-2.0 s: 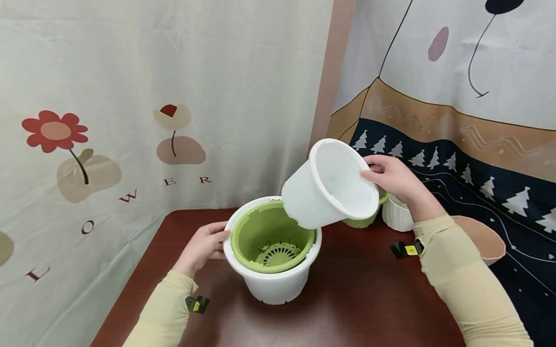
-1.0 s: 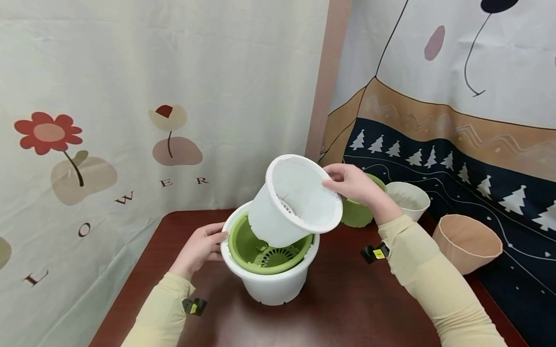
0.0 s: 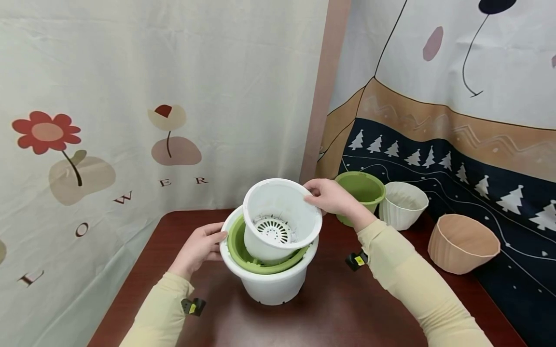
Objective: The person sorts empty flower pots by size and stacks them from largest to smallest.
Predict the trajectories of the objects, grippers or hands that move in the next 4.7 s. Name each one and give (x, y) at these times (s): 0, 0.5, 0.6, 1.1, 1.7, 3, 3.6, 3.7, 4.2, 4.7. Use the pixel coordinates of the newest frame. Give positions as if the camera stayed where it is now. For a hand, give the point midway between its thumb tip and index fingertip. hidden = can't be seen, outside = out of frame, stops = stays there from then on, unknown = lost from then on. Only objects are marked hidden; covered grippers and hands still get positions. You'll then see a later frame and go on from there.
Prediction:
medium white flower pot: (281, 220) (275, 224) (275, 224) (271, 227) (268, 230) (270, 235) stops
right hand: (295, 197) (290, 201) (289, 202) (285, 203) (281, 205) (292, 204) (304, 206) (306, 207) (315, 211) (324, 213)

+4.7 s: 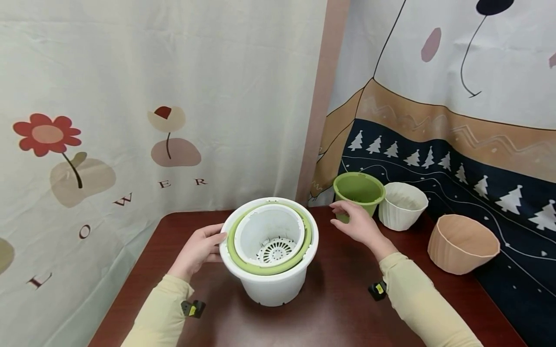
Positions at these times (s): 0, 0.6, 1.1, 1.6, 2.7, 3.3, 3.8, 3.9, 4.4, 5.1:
small green flower pot: (359, 197) (359, 197) (359, 197) (359, 197) (357, 199) (357, 202) (356, 204) (356, 205) (356, 208) (352, 205)
right hand: (323, 214) (338, 210) (344, 201) (343, 200) (341, 205) (346, 205) (349, 208) (350, 209) (353, 208) (354, 205)

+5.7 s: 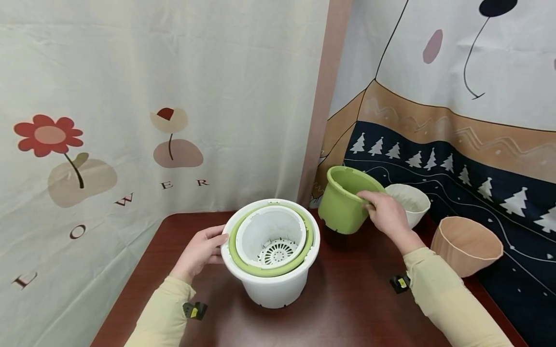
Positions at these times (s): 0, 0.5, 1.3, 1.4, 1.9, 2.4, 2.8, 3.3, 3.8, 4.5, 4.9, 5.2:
small green flower pot: (349, 200) (347, 190) (336, 175) (331, 174) (307, 182) (279, 197) (268, 210) (265, 221) (266, 226) (269, 227) (270, 232) (270, 232)
right hand: (354, 201) (353, 194) (348, 183) (346, 183) (324, 188) (297, 203) (286, 213) (283, 224) (282, 235) (286, 238) (283, 246) (284, 247)

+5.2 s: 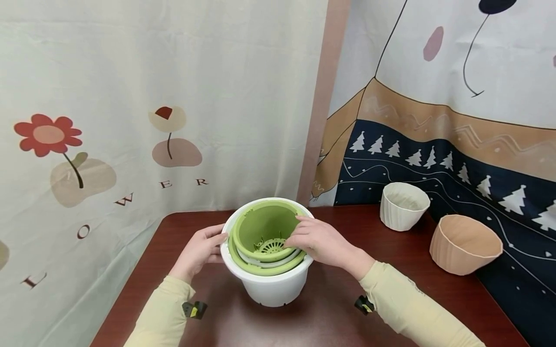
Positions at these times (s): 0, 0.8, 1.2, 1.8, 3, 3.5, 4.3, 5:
right hand: (284, 246) (300, 234) (315, 226) (331, 226) (385, 227) (411, 226) (437, 234) (447, 248)

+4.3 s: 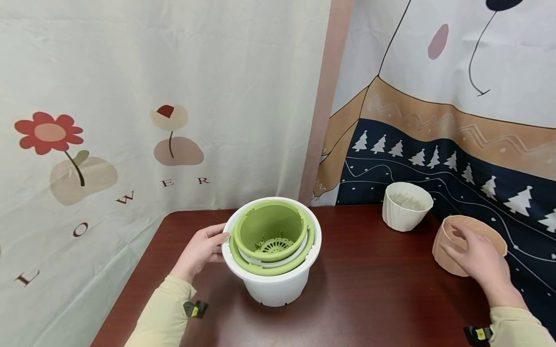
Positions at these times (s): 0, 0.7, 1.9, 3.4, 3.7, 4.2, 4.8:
peach ribbed flower pot: (470, 244) (469, 244) (466, 246) (422, 236) (409, 232) (393, 229) (378, 221)
right hand: (440, 235) (450, 249) (457, 253) (424, 248) (412, 245) (398, 241) (385, 234)

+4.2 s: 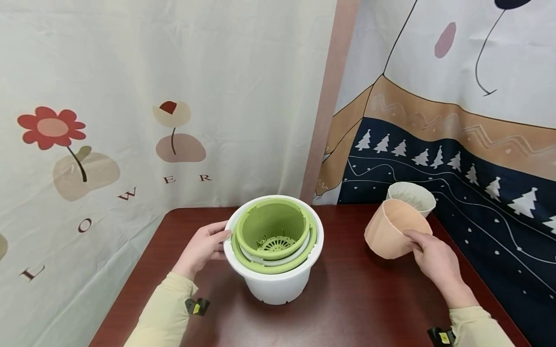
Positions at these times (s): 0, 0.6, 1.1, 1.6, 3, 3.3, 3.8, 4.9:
peach ribbed flower pot: (396, 229) (382, 221) (371, 213) (358, 202) (318, 179) (305, 182) (287, 198) (273, 221)
right hand: (400, 241) (387, 234) (377, 227) (366, 217) (329, 200) (315, 204) (297, 217) (282, 236)

